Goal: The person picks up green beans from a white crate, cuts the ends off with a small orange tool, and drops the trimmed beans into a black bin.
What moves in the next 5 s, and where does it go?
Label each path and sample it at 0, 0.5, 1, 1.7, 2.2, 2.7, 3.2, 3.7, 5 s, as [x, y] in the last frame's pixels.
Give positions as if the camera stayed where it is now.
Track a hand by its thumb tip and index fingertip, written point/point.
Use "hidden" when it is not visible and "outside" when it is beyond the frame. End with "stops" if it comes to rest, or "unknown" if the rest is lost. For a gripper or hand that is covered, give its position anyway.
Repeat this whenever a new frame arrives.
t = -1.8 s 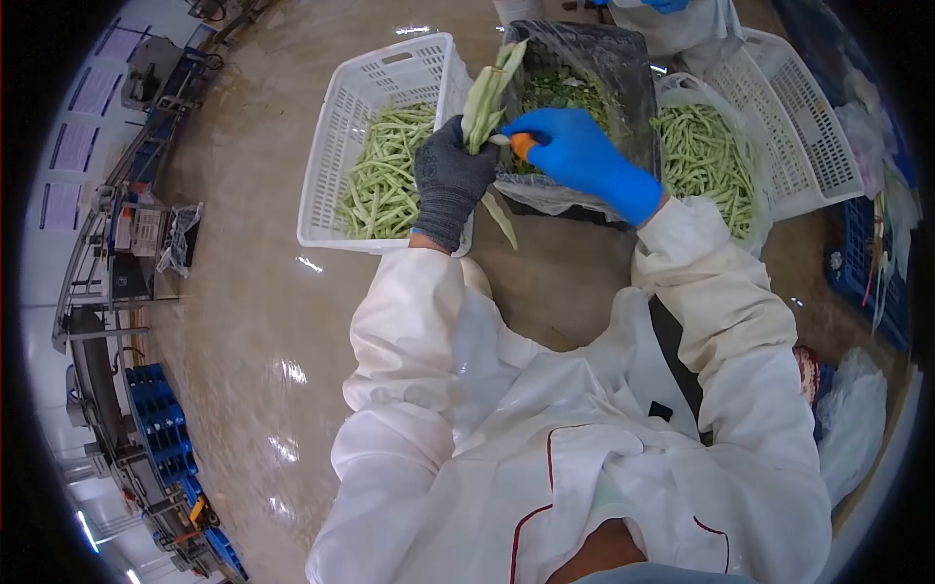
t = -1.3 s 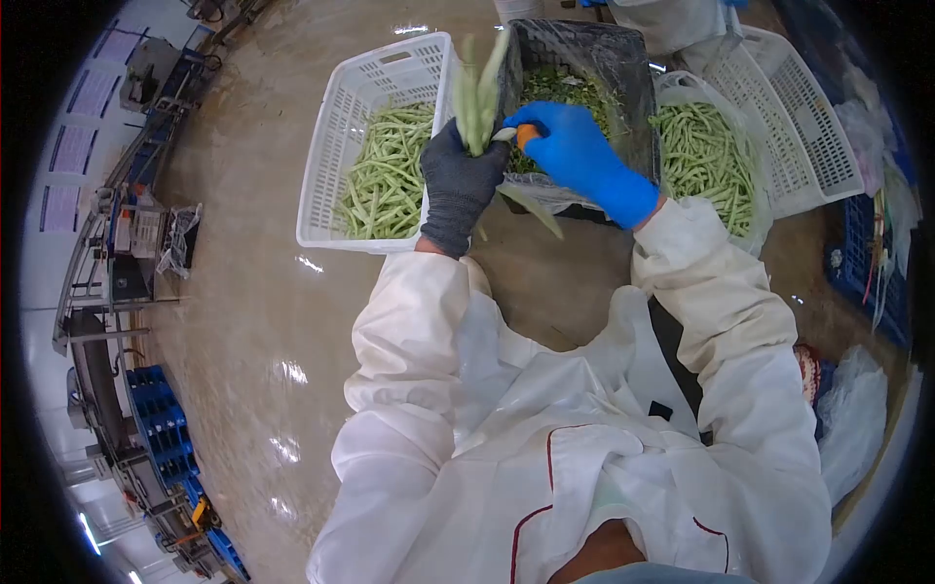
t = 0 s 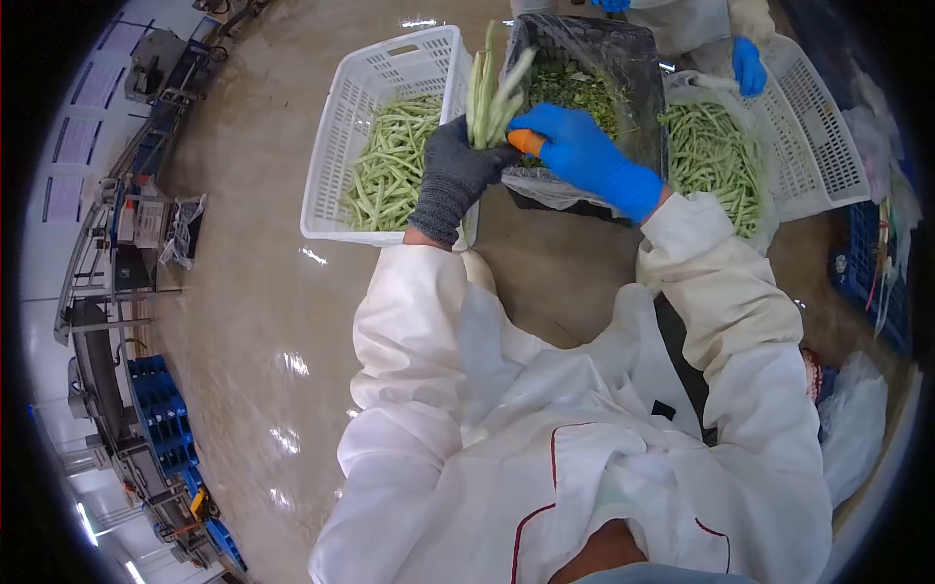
bunch of green beans: [485, 117] [479, 123] [286, 165] [374, 127] [343, 126] [470, 132] [463, 129] [460, 129] [439, 132]
small orange cutting tool: [524, 142] [536, 147] [606, 141] [521, 136] [537, 142] [541, 123] [554, 101] [546, 132] [593, 85]
left hand: [516, 153]/[499, 135] [505, 156]/[487, 140] [313, 136]/[298, 139] [382, 108]/[390, 85] [383, 124]/[369, 114] [504, 150]/[506, 145] [499, 135]/[496, 123] [488, 121]/[500, 111] [476, 136]/[475, 128]
right hand: [521, 140]/[510, 128] [535, 142]/[524, 125] [607, 138]/[608, 134] [530, 137]/[496, 126] [535, 141]/[521, 128] [538, 122]/[522, 104] [546, 104]/[531, 104] [536, 131]/[515, 138] [586, 88]/[581, 74]

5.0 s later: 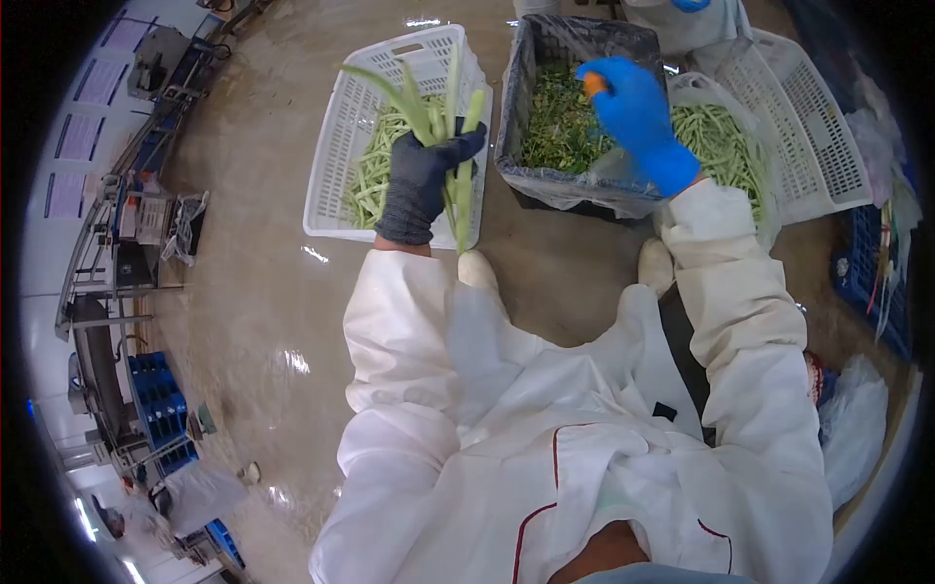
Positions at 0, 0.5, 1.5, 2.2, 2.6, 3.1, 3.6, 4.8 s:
bunch of green beans: [438, 131] [407, 129] [462, 144] [401, 130] [428, 126] [404, 132] [421, 133] [438, 131]
small orange cutting tool: [595, 85] [580, 107] [558, 106] [512, 165] [512, 207] [593, 105] [514, 167] [506, 160]
left hand: [476, 135]/[475, 127] [446, 137]/[449, 129] [491, 165]/[491, 144] [433, 107]/[425, 101] [483, 130]/[472, 117] [452, 128]/[444, 116] [470, 126]/[464, 118] [488, 133]/[481, 125]
right hand: [587, 87]/[582, 73] [579, 103]/[566, 77] [548, 118]/[528, 101] [510, 165]/[494, 156] [518, 202]/[520, 194] [589, 100]/[577, 72] [501, 157]/[481, 157] [509, 164]/[493, 166]

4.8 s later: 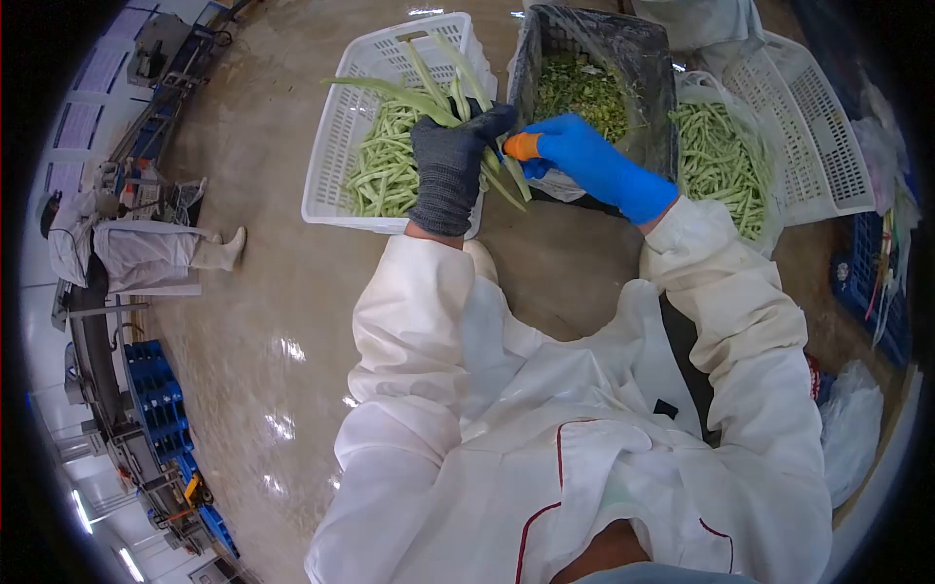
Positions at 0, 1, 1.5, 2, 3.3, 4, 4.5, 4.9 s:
bunch of green beans: [453, 114] [453, 115] [444, 116] [355, 122] [471, 124] [389, 136] [396, 130] [427, 130]
small orange cutting tool: [522, 146] [540, 156] [531, 168] [588, 115] [543, 127] [542, 130] [534, 177] [534, 165]
left hand: [505, 118]/[497, 110] [504, 120]/[500, 109] [491, 112]/[486, 102] [390, 118]/[385, 116] [518, 136]/[511, 123] [380, 102]/[389, 78] [423, 105]/[424, 88] [463, 117]/[472, 105]
right hand: [525, 150]/[507, 152] [538, 160]/[507, 154] [539, 172]/[505, 157] [581, 109]/[569, 80] [542, 131]/[523, 116] [543, 133]/[514, 127] [529, 176]/[507, 168] [537, 167]/[506, 161]

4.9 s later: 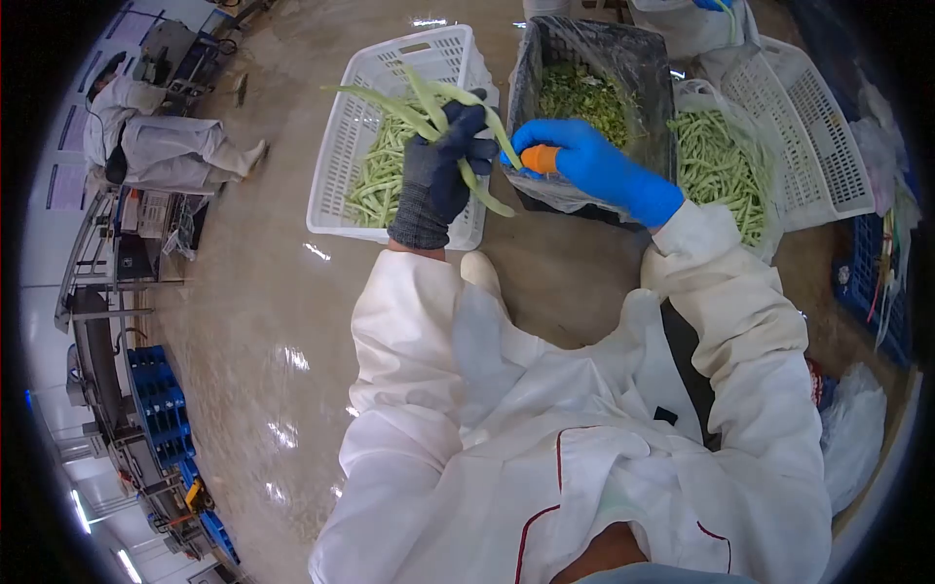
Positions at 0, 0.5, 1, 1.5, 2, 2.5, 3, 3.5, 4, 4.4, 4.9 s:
bunch of green beans: [438, 126] [466, 131] [481, 138] [454, 147] [468, 137] [477, 133] [398, 117] [384, 123] [490, 126] [491, 119] [497, 129]
small orange cutting tool: [539, 159] [528, 159] [537, 138] [627, 90] [571, 97] [586, 88] [542, 171] [578, 108] [574, 108] [557, 118] [555, 123]
left hand: [472, 113]/[480, 104] [493, 134]/[495, 131] [504, 140]/[513, 144] [461, 148]/[484, 137] [472, 153]/[498, 138] [485, 156]/[507, 136] [414, 123]/[433, 98] [409, 128]/[415, 121] [500, 152]/[501, 145] [499, 140]/[505, 130] [497, 139]/[510, 131]
right hand: [542, 160]/[512, 155] [525, 157]/[511, 145] [531, 133]/[524, 122] [625, 90]/[622, 77] [562, 95]/[538, 79] [573, 86]/[550, 76] [535, 175]/[522, 178] [575, 108]/[560, 77] [578, 107]/[557, 87] [545, 118]/[533, 116] [549, 128]/[534, 127]

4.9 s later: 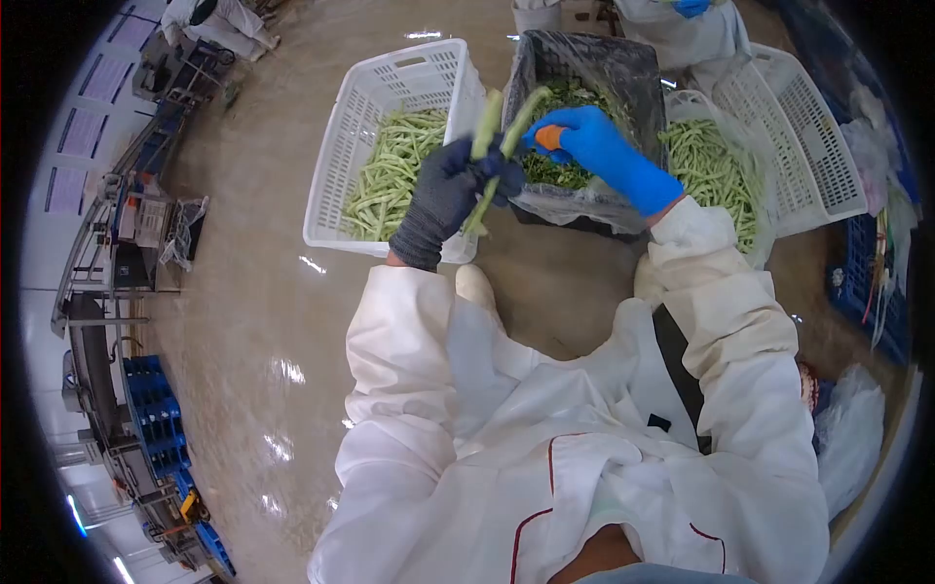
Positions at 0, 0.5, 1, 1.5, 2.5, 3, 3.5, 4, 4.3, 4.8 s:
bunch of green beans: [494, 143] [397, 145] [457, 139] [331, 145] [507, 133] [357, 137] [484, 145] [485, 150] [495, 143] [333, 163]
small orange cutting tool: [549, 137] [549, 146] [517, 215] [624, 131] [555, 118] [544, 138] [536, 155] [540, 151] [546, 135] hidden
left hand: [495, 153]/[506, 145] [412, 125]/[413, 122] [480, 134]/[472, 127] [351, 156]/[339, 155] [498, 153]/[506, 134] [325, 134]/[330, 106] [418, 114]/[353, 93] [482, 163]/[474, 148] [498, 154]/[493, 141] [315, 150]/[313, 148]
right hand: [544, 142]/[529, 141] [546, 148]/[531, 124] [517, 209]/[518, 204] [627, 97]/[631, 86] [546, 128]/[533, 118] [598, 151]/[589, 127] [529, 155]/[522, 142] [535, 150]/[521, 133] [536, 142]/[525, 138] [629, 138]/[623, 122]

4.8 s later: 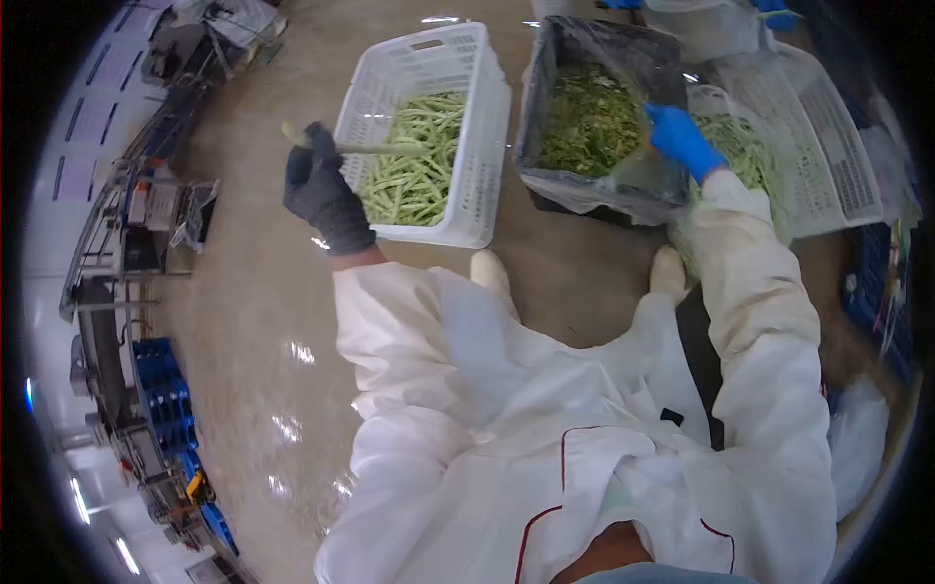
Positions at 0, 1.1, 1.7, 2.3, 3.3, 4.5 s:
small orange cutting tool: hidden hidden hidden hidden [574, 148] [560, 119]
bunch of green beans: hidden hidden hidden [758, 218] [558, 114] [457, 103]
left hand: [324, 134]/[322, 132] [511, 142]/[502, 114] [522, 157]/[518, 130] [516, 168]/[514, 144] [572, 128]/[564, 64] [457, 76]/[447, 68]
right hand: [651, 130]/[646, 113] [733, 239]/[736, 239] [734, 225]/[731, 217] [763, 213]/[764, 207] [578, 144]/[552, 148] [566, 113]/[560, 94]

